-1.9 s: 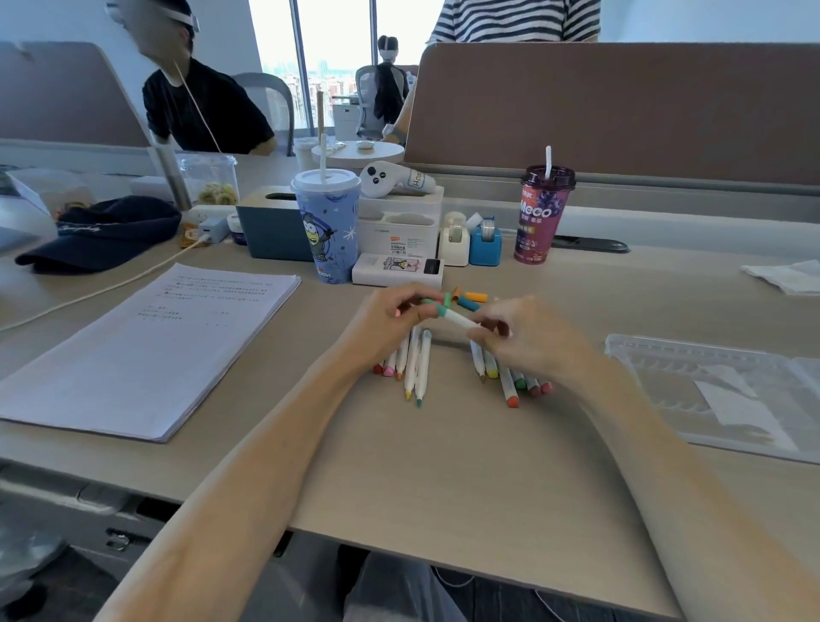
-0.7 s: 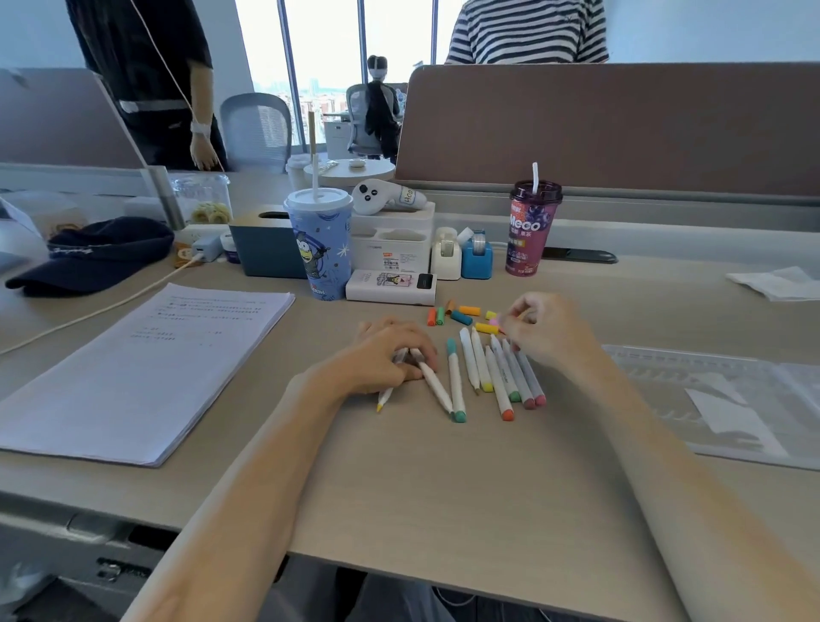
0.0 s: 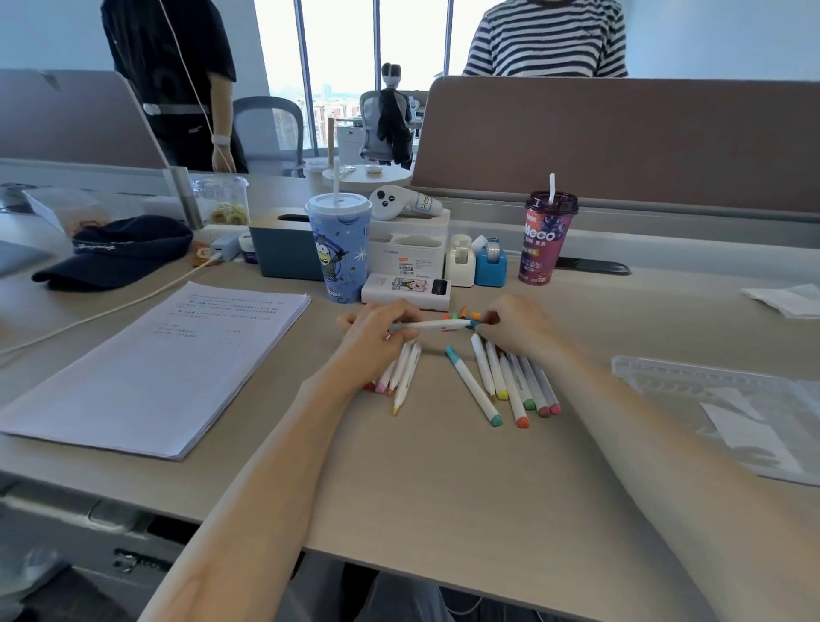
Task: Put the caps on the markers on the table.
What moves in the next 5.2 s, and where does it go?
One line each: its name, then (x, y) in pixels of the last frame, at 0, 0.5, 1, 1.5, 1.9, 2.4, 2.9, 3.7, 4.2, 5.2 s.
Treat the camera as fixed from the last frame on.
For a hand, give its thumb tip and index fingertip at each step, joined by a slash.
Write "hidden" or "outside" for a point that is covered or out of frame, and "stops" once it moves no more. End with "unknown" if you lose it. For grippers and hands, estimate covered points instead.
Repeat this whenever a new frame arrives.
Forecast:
white marker with dark teal end: (432, 326) (441, 314) (461, 322) (441, 368) (448, 380) (452, 374) stops
dark teal cap: (487, 315) (496, 307) (495, 321) (468, 312) (449, 339) hidden hidden (455, 339) stops
white marker with green end: (520, 381) (520, 381) (520, 381) (520, 381) (520, 381) (530, 374) (547, 348) (520, 328) (506, 334) (483, 374)
green cap: (457, 322) (457, 322) (457, 322) (457, 322) (457, 322) (457, 322) (468, 322) (466, 322) (458, 322) (470, 340)
left hand: (412, 325)/(423, 323) (418, 315)/(426, 314) (439, 322)/(451, 312) (469, 319)/(449, 342) (453, 334)/(432, 344) (444, 307)/(452, 305) (461, 315)/(449, 314) (453, 323)/(464, 316) (441, 317)/(456, 313) (453, 334)/(444, 324)
right hand: (477, 324)/(481, 329) (508, 311)/(496, 297) (502, 321)/(489, 310) (505, 296)/(500, 274) (518, 327)/(514, 321) (501, 360)/(518, 369) (508, 324)/(515, 341) (501, 333)/(493, 317) (480, 331)/(475, 323) (457, 346)/(466, 338)

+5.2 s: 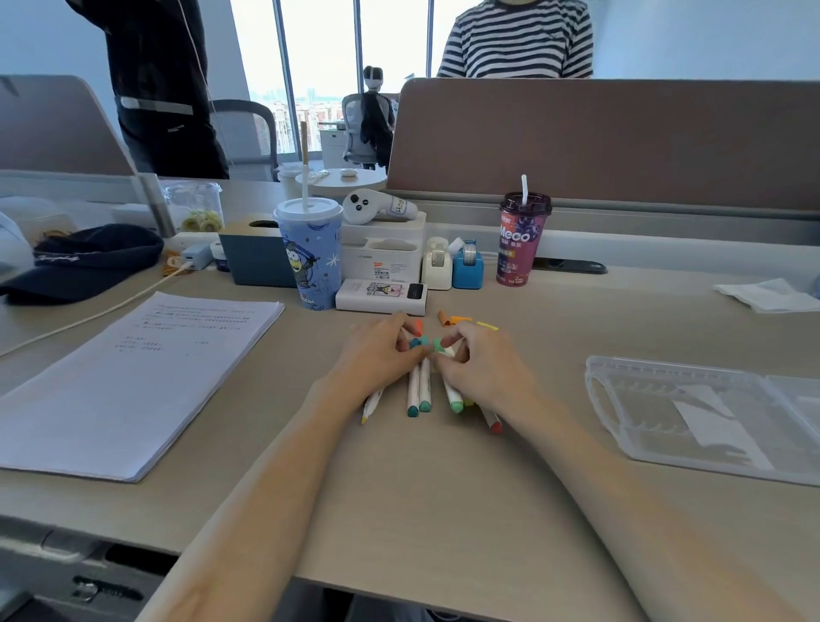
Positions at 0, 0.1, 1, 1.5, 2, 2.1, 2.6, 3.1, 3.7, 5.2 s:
white marker with green end: (450, 382) (439, 391) (460, 398) stops
green cap: (438, 346) (432, 353) (443, 355) (452, 357) stops
red-orange cap: (418, 327) (418, 327) (456, 321) (444, 320) (435, 316) (427, 309) (402, 305) (388, 316) (406, 313) (433, 318)
white marker with orange end: hidden hidden hidden hidden hidden hidden (395, 379) (395, 379) (395, 379) (521, 304)
left hand: (427, 340)/(418, 329) (416, 326)/(415, 326) (459, 320)/(459, 316) (450, 326)/(453, 321) (441, 318)/(439, 311) (432, 314)/(434, 303) (400, 305)/(406, 293) (382, 320)/(391, 312) (405, 315)/(409, 306) (426, 323)/(437, 314)
right hand: (431, 352)/(440, 343) (435, 348)/(441, 345) (517, 325)/(516, 325) (490, 337)/(486, 332) (493, 331)/(488, 326) (496, 329)/(493, 325) (513, 327)/(507, 319) (491, 356)/(494, 343) (491, 359)/(492, 355) (498, 299)/(488, 305)

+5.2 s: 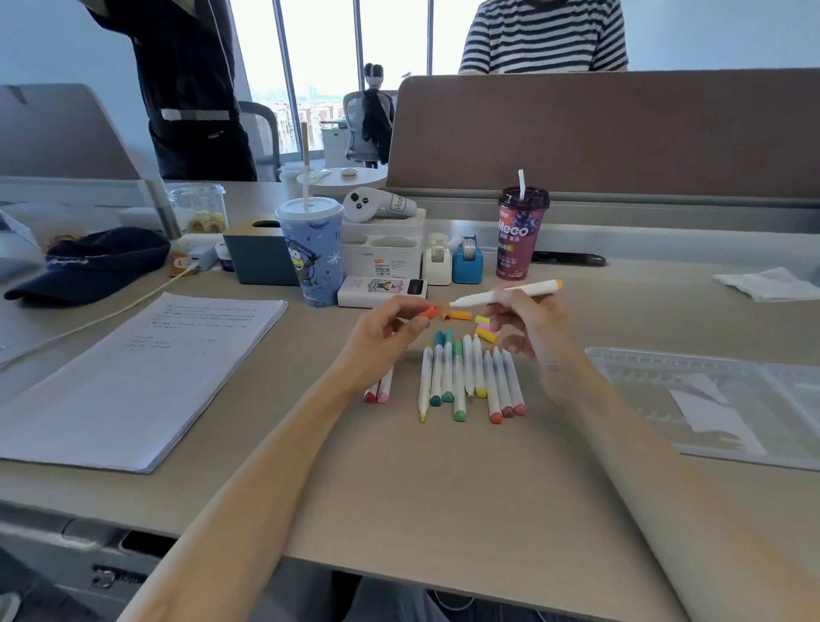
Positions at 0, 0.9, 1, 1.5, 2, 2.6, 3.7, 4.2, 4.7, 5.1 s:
red-orange cap: (430, 312) (411, 312) (394, 309) (389, 333) hidden hidden hidden (407, 346) stops
white marker with orange end: (506, 294) (459, 315) (435, 318) (394, 374) (404, 383) stops
white marker with yellow tip: (425, 382) (425, 382) (425, 382) (425, 382) (425, 382) (425, 382) (430, 359) (438, 319) (447, 326) (424, 313)
left hand: (424, 317)/(434, 307) (402, 312)/(417, 309) (384, 308)/(400, 310) (383, 313)/(398, 326) (425, 324)/(422, 321) (424, 346)/(430, 344) (438, 335)/(437, 331) (424, 302)/(429, 301) (434, 340)/(447, 333) (408, 320)/(417, 325)
right hand: (492, 292)/(483, 298) (443, 311)/(435, 308) (436, 317)/(428, 310) (441, 340)/(430, 327) (477, 320)/(468, 314) (482, 323)/(473, 318) (485, 320)/(473, 313) (454, 330)/(448, 323) (458, 332)/(458, 325) (500, 292)/(492, 294)

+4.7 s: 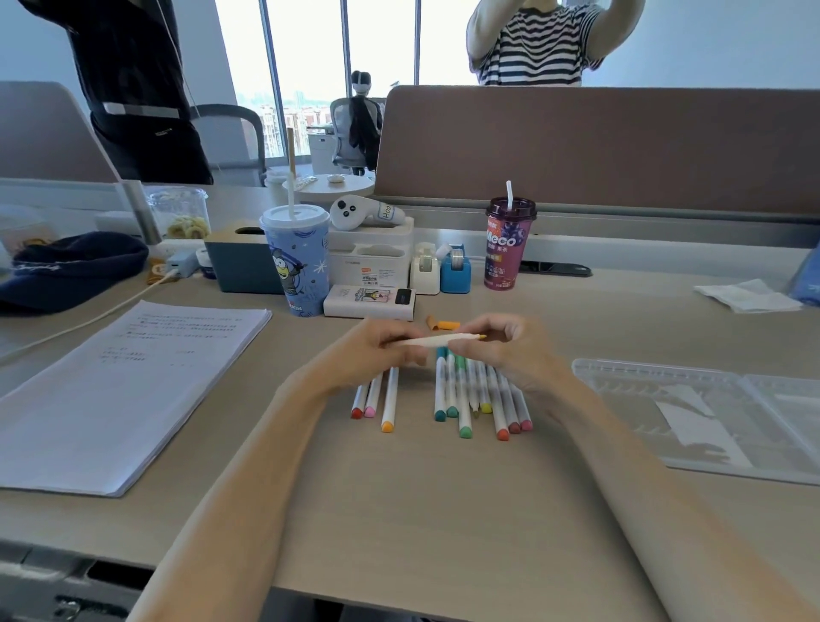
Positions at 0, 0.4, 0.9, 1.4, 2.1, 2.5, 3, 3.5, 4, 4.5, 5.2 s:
white marker with yellow tip: (438, 340) (415, 326) (403, 329) (404, 326) (405, 327) (404, 328) (400, 325) (405, 316) (406, 311) (413, 324) (403, 324)
bright orange cap: (448, 326) (448, 326) (448, 326) (448, 326) (448, 326) (448, 326) (451, 320) (453, 315) (455, 309) (472, 322) (433, 345)
left hand: (424, 352)/(437, 346) (397, 331)/(406, 336) (389, 328)/(402, 332) (388, 327)/(399, 330) (390, 329)/(401, 331) (390, 328)/(401, 333) (387, 326)/(397, 328) (398, 326)/(404, 336) (399, 322)/(408, 332) (411, 319)/(431, 339) (402, 318)/(422, 335)
right hand: (448, 344)/(448, 338) (489, 304)/(482, 305) (452, 329)/(447, 303) (461, 310)/(454, 315) (489, 318)/(480, 311) (474, 317)/(468, 310) (422, 329)/(427, 317) (433, 331)/(426, 318) (456, 306)/(445, 279) (485, 320)/(480, 307) (426, 350)/(425, 333)

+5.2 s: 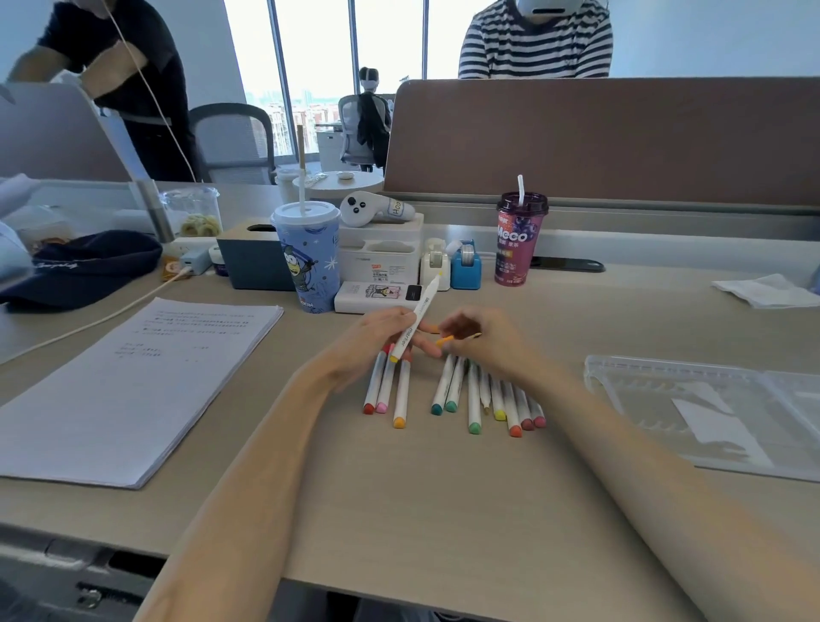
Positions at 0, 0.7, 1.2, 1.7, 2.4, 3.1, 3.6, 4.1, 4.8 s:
white marker with yellow tip: (415, 319) (409, 316) (405, 317) (410, 323) (415, 329) (424, 342) (437, 327) (430, 339) (442, 327)
bright orange cap: (445, 341) (438, 336) (437, 335) (460, 289) (451, 296) (455, 302) (459, 311) (447, 296) (460, 305)
left hand: (414, 314)/(434, 331) (405, 311)/(425, 327) (401, 310)/(419, 327) (400, 317)/(421, 340) (407, 321)/(430, 342) (425, 332)/(441, 354) (425, 326)/(436, 348) (431, 323)/(447, 344) (438, 326)/(441, 345)
right hand: (438, 346)/(436, 329) (443, 338)/(430, 322) (446, 334)/(433, 314) (472, 297)/(467, 268) (466, 297)/(458, 274) (464, 304)/(454, 289) (473, 310)/(463, 298) (486, 307)/(474, 288) (463, 296)/(459, 296)

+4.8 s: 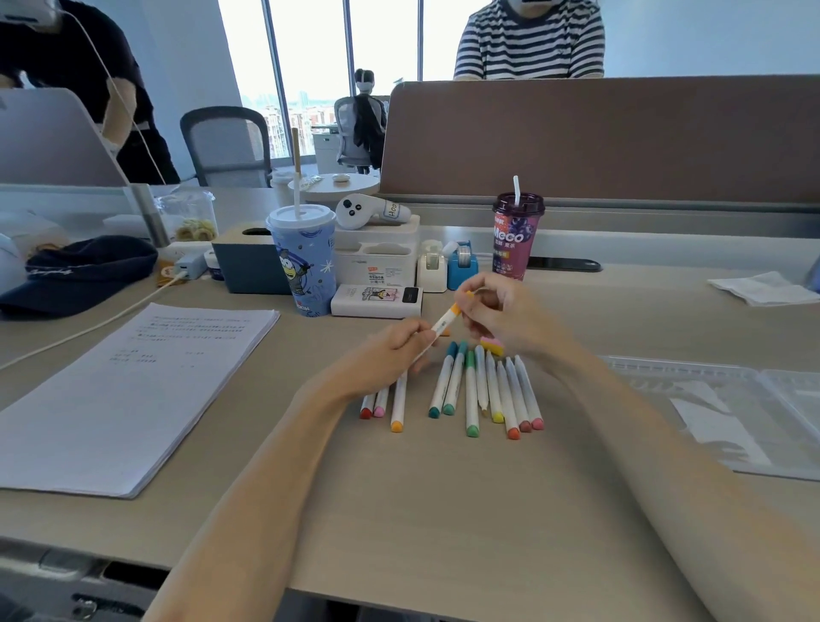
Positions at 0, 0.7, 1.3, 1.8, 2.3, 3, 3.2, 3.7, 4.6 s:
white marker with yellow tip: (438, 330) (411, 321) (397, 332) (412, 337) (419, 340) (414, 339) (415, 336) (417, 339) (424, 325)
bright orange cap: (456, 308) (468, 317) (430, 351) stops
brownish orange cap: (440, 332) (440, 332) (435, 331) (469, 311) (460, 317) (423, 363) stops
golden yellow cap: (492, 346) (492, 346) (492, 346) (492, 346) (492, 346) (492, 346) (490, 346) (481, 292) (444, 304)
left hand: (434, 328)/(437, 348) (404, 322)/(406, 343) (396, 323)/(405, 344) (410, 326)/(420, 347) (413, 333)/(418, 356) (412, 329)/(421, 352) stops
right hand: (459, 299)/(455, 298) (467, 313)/(472, 314) (436, 333)/(427, 326) (475, 315)/(461, 295) (466, 323)/(466, 306) (499, 312)/(494, 303) (490, 340)/(489, 338) (480, 298)/(482, 292) (443, 301)/(438, 286)

